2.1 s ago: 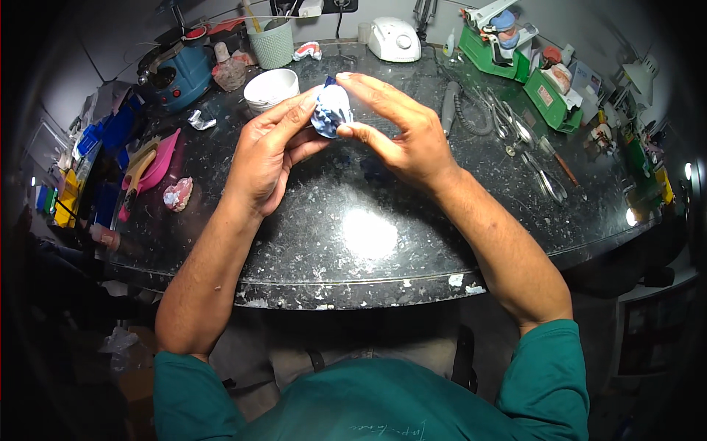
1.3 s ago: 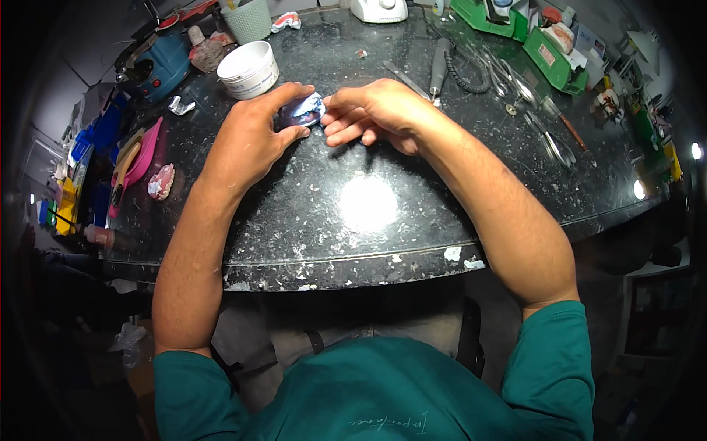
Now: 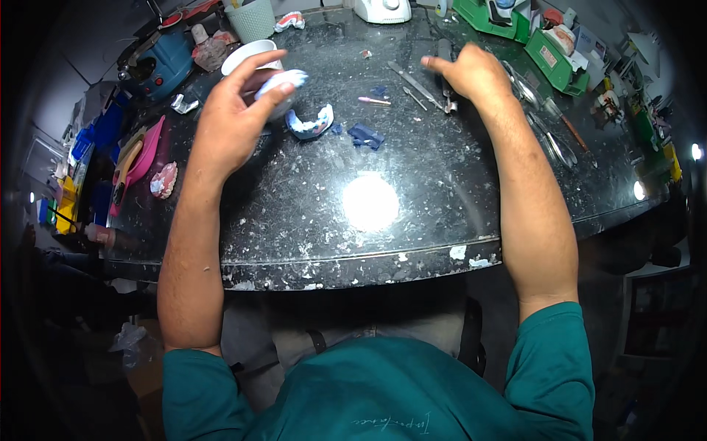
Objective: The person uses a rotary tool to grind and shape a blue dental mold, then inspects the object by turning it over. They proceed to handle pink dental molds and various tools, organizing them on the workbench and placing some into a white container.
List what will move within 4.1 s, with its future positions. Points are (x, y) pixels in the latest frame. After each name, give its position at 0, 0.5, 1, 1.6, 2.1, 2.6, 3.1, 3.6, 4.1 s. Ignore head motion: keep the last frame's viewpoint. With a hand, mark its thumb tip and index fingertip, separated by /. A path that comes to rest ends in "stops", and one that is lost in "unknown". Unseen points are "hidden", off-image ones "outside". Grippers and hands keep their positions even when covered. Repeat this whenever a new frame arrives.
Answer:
blue U-shaped dental mold with pink gum patch: (310, 126) (314, 125) (328, 85) (325, 81) (324, 77) (320, 75) (321, 77) (323, 75) (319, 99)
solid blue dental mold: (281, 85) hidden hidden hidden hidden (247, 115) stops
gray rotary tool handpiece: (449, 86) (460, 28) (478, 127) (458, 131) (456, 133) (462, 146) (464, 142) (485, 141) (491, 72)
metal mandrel bit with sandpaper: (451, 107) (474, 34) (356, 96) (347, 94) (342, 93) (337, 110) (339, 103) (359, 102) (376, 34)
left hand: (291, 90)/(287, 58) (311, 154)/(302, 126) (304, 117)/(304, 88) (297, 127)/(297, 90) (309, 121)/(304, 88) (309, 111)/(299, 91) (311, 113)/(300, 91) (312, 113)/(299, 93) (298, 132)/(301, 106)
right hand: (428, 63)/(460, 62) (465, 2)/(450, 24) (395, 161)/(424, 85) (378, 162)/(400, 91) (376, 164)/(389, 96) (376, 177)/(390, 110) (376, 171)/(394, 103) (404, 163)/(421, 101) (414, 60)/(429, 44)

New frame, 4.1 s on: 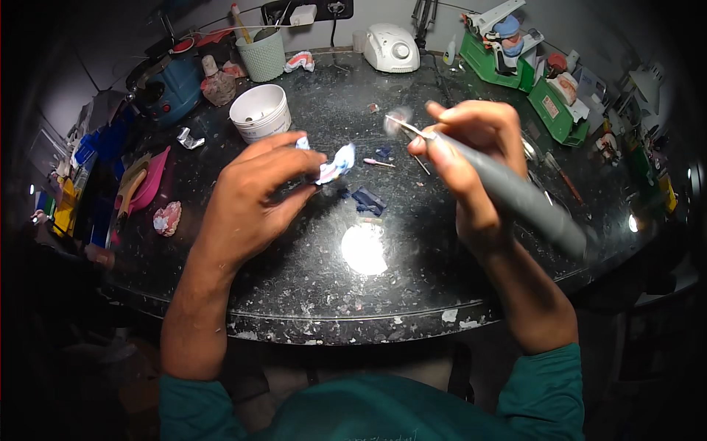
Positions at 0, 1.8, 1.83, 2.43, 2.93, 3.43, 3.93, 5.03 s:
blue U-shaped dental mold with pink gum patch: (333, 165) (316, 181) (316, 181) (316, 181) (316, 181) (316, 181) (316, 181) (366, 161)
gray rotary tool handpiece: (508, 190) (476, 279) (476, 291) (419, 179) (413, 168) (414, 166) (430, 221) (488, 277)
pink grinding bur: (377, 163) (377, 163) (377, 163) (413, 107) (470, 90) (457, 110) (514, 199) (400, 197)
metal mandrel bit with sandpaper: (400, 122) (457, 92) (446, 105) hidden hidden hidden (426, 154) hidden
left hand: (310, 193)/(314, 170) (455, 306)/(454, 296) (454, 308)/(457, 298) (433, 190)/(417, 232) (415, 178)/(399, 230) (416, 179)/(402, 227) (405, 264)/(401, 251) (322, 185)/(346, 154)
right hand: (433, 146)/(449, 127) (463, 92)/(447, 101) (451, 107)/(446, 113) (414, 112)/(409, 98) (460, 104)/(450, 69) (444, 121)/(444, 82) (449, 213)/(456, 234) (410, 251)/(447, 213)

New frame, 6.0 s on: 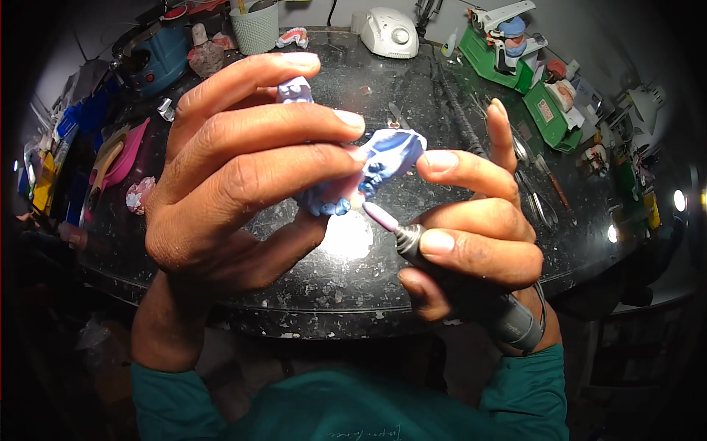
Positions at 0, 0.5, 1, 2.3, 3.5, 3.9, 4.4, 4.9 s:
left hand: (306, 187)/(340, 153) (312, 191)/(344, 156) (318, 188)/(342, 161) (330, 189)/(350, 166) unknown

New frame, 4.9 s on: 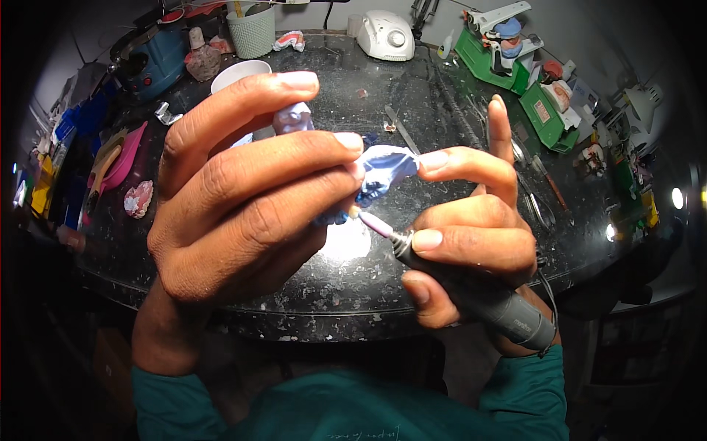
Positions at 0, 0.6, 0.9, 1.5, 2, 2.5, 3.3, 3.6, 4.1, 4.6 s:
blue U-shaped dental mold with pink gum patch: (372, 172) (370, 169) (372, 172) (369, 177) (370, 177) (362, 176) (354, 161) (363, 183) (372, 200) (373, 199)
gray rotary tool handpiece: (475, 289) (471, 289) (483, 285) (477, 285) (492, 278) (495, 287) (540, 174) (492, 331) (483, 316) (480, 315)
pink grinding bur: (376, 224) (370, 225) (392, 219) (380, 213) (408, 189) (441, 174) (457, 96) (392, 260) (385, 256) (380, 252)
left hand: (323, 199)/(345, 172) (320, 200)/(345, 175) (317, 200)/(344, 165) (330, 215)/(356, 174) (332, 214)/(355, 175) (349, 220)/(355, 165) (333, 200)/(344, 153) (347, 214)/(338, 178) (354, 232)/(339, 194) (345, 222)/(343, 200)
right hand: (395, 273)/(431, 242) (390, 276)/(424, 240) (404, 278)/(450, 238) (392, 271)/(440, 227) (417, 268)/(459, 199) (406, 248)/(435, 215) (492, 124)/(481, 101) (413, 314)/(458, 271) (403, 310)/(444, 272) (401, 301)/(444, 268)

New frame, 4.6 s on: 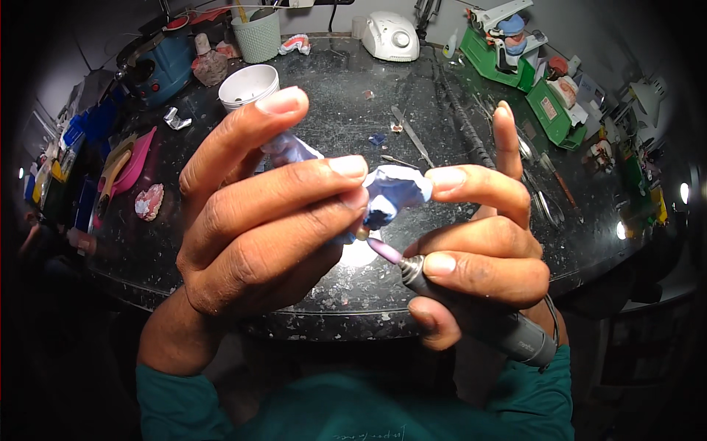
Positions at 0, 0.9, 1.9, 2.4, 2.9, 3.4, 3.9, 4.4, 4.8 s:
blue U-shaped dental mold with pink gum patch: (378, 198) (384, 201) (384, 197) (362, 161) (360, 148) (384, 165) (433, 116) (400, 123) (366, 149)
solid blue dental mold: (238, 148) (238, 148) (238, 148) (238, 148) (238, 148) (238, 148) (249, 151) (296, 163) (338, 142)
gray rotary tool handpiece: (479, 311) (493, 314) (492, 308) (486, 107) (470, 125) (460, 122) stops
pink grinding bur: (384, 250) (392, 254) (389, 243) (486, 171) (481, 175) hidden hidden hidden (497, 177)
left hand: (351, 221)/(347, 199) (354, 220)/(353, 200) (345, 210)/(358, 189) (348, 192)/(344, 139) (349, 185)/(342, 136) (323, 146)/(346, 142) (240, 172)/(261, 129) (311, 181)/(311, 137) (315, 146)/(345, 109)
right hand: (405, 298)/(447, 265) (423, 305)/(453, 265) (415, 297)/(452, 256) (467, 122)/(472, 138) (468, 133)/(487, 131) (386, 180)/(377, 126) (464, 106)/(423, 105) (398, 159)/(410, 89) (363, 203)/(387, 113)

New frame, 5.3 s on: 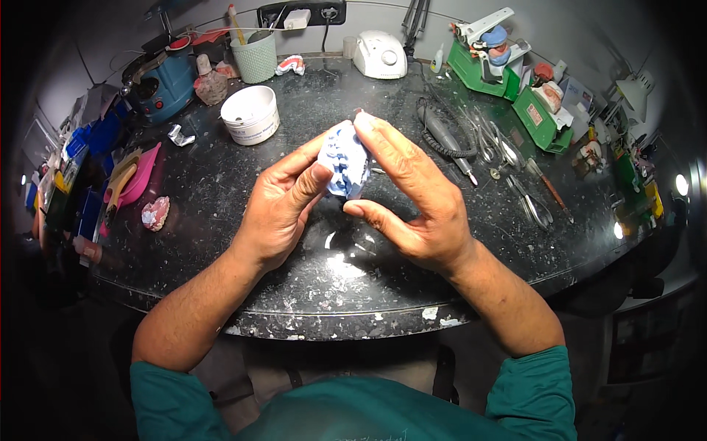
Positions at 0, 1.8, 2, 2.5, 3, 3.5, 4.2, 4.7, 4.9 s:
blue U-shaped dental mold with pink gum patch: (353, 163) (370, 205) (370, 200) (372, 191) (369, 165) (372, 175) (370, 179) (377, 204) (377, 209)
solid blue dental mold: (333, 158) (366, 176) (366, 171) (364, 167) (344, 157) (347, 167) (355, 158) (369, 176) (371, 180)
left hand: (325, 168)/(342, 135) (342, 231)/(345, 156) (343, 228)/(341, 148) (357, 223)/(347, 143) (312, 157)/(345, 121) (336, 187)/(348, 131) (361, 217)/(355, 142) (350, 230)/(354, 153) (354, 233)/(358, 155)
right hand: (353, 211)/(360, 130) (365, 231)/(373, 152) (365, 229)/(371, 147) (365, 221)/(378, 133) (371, 205)/(377, 131) (369, 217)/(376, 134) (362, 224)/(372, 138) (372, 232)/(384, 154) (375, 240)/(388, 156)

